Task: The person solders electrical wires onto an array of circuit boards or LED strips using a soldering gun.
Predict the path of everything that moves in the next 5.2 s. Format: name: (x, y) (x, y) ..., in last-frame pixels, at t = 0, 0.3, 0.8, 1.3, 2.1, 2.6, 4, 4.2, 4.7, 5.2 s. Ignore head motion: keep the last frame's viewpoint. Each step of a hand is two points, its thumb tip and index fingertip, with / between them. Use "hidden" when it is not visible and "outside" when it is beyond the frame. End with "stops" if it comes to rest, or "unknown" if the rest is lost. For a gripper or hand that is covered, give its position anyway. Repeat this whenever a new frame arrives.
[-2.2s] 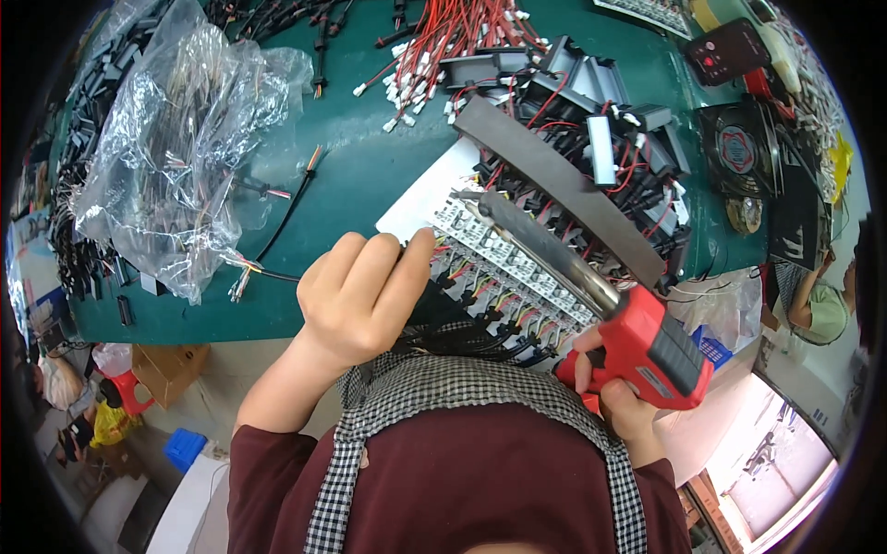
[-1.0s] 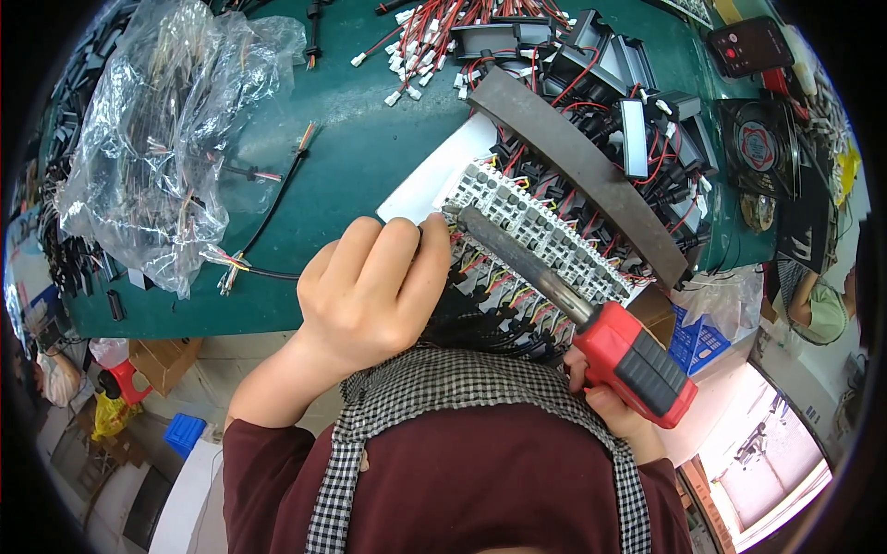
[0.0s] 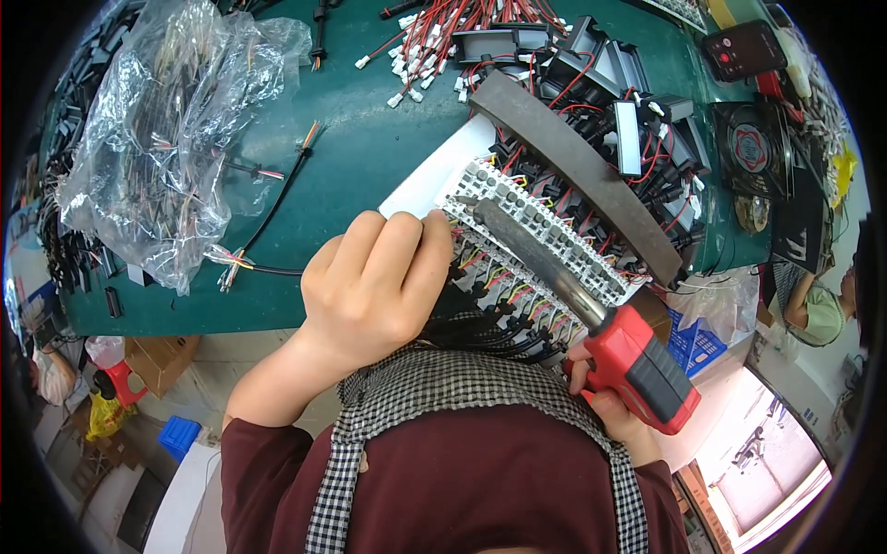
red soldering gun: (621, 342) (606, 336) (619, 332) (635, 349) (602, 342) (611, 345) (610, 342) (605, 336) (619, 343) (617, 347)
black cable with coloured leads: (294, 273) (293, 273) (292, 272) (293, 286) stops
left hand: (418, 236)/(431, 218) (417, 239)/(432, 216) (417, 239)/(432, 217) (416, 249)/(433, 217) (422, 255)/(434, 219) stops

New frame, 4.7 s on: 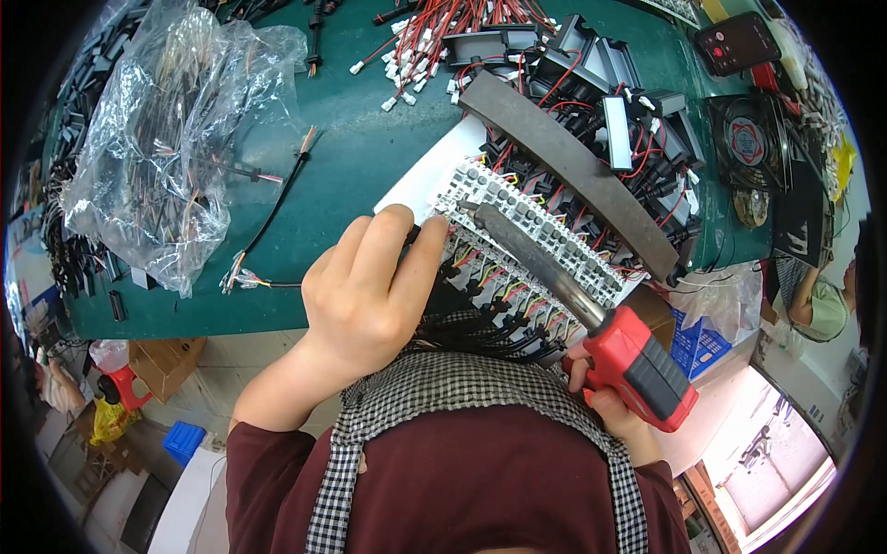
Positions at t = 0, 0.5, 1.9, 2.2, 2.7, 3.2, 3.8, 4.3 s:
red soldering gun: (619, 341) (617, 345) (624, 347) (624, 346) (612, 336) (606, 334) (603, 331) (638, 335)
left hand: (418, 250)/(429, 217) (418, 256)/(431, 219) (416, 250)/(434, 219) (421, 255)/(432, 219) (434, 238)/(438, 225) (426, 236)/(437, 227) stops
right hand: (559, 403)/(583, 333) (561, 407)/(584, 333) (564, 402)/(591, 331) (568, 399)/(595, 327) (563, 379)/(564, 351) (565, 383)/(565, 353) (559, 386)/(566, 344) (618, 396)/(597, 322)

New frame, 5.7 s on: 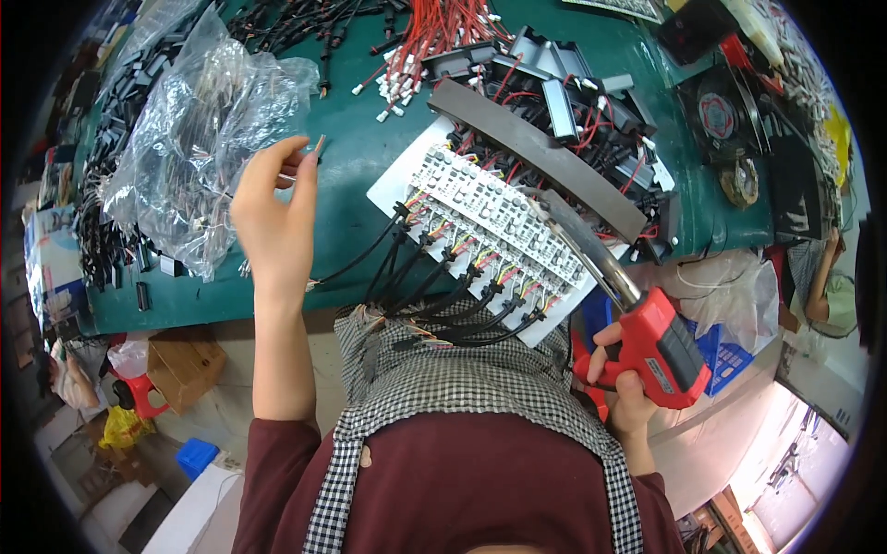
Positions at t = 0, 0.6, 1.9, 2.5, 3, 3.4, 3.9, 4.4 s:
red soldering gun: (646, 323) (697, 312) (647, 287) (624, 261) (613, 254) (625, 254) (631, 280) (612, 311)
black cable with coloured leads: (317, 150) (317, 150) (483, 344) (489, 334) (490, 335) (521, 320) (311, 263) (323, 253)
right hand: (621, 379)/(602, 320) (677, 358)/(666, 318) (554, 352)/(607, 271) (546, 331)/(615, 232) (542, 336)/(606, 238) (552, 325)/(578, 284) (601, 349)/(588, 286) (579, 366)/(571, 343)

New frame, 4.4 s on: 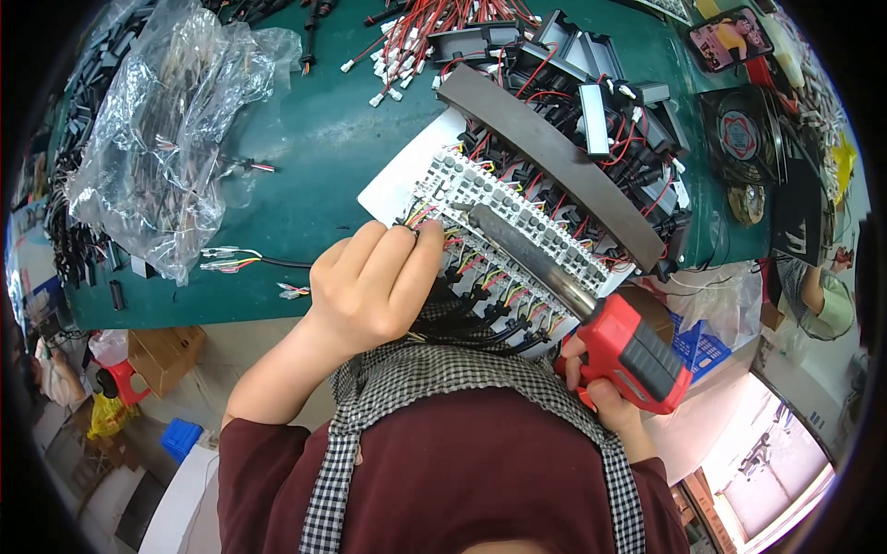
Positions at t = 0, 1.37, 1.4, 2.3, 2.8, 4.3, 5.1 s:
black cable with coloured leads: (302, 265) (307, 267) (307, 267) (309, 287) hidden (312, 290) (322, 293)
right hand: (574, 384)/(567, 356) (568, 382)/(570, 329) (574, 384)/(573, 326) (598, 391)/(572, 332) (554, 384)/(560, 349) (570, 380)/(582, 320) (554, 386)/(568, 331)

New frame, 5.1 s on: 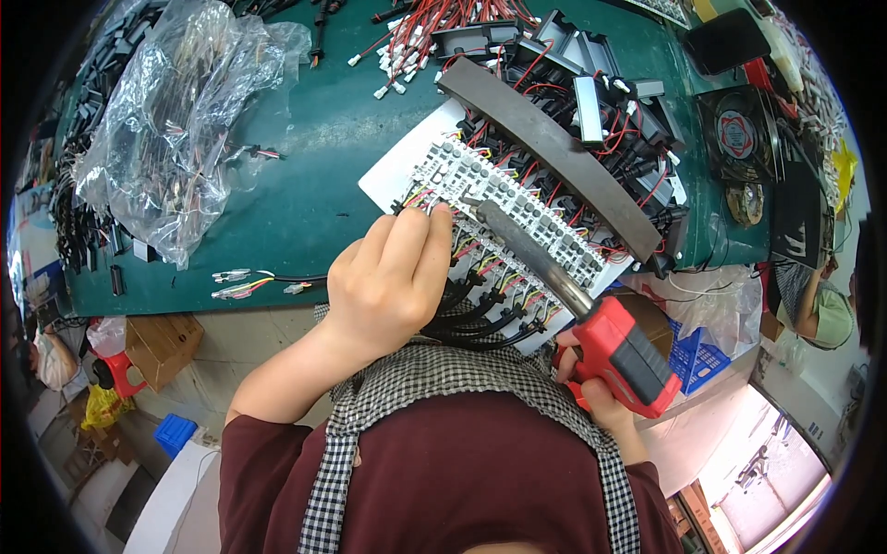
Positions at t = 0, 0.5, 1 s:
right hand: (550, 382)/(565, 327) (544, 380)/(560, 332) (573, 386)/(584, 313)

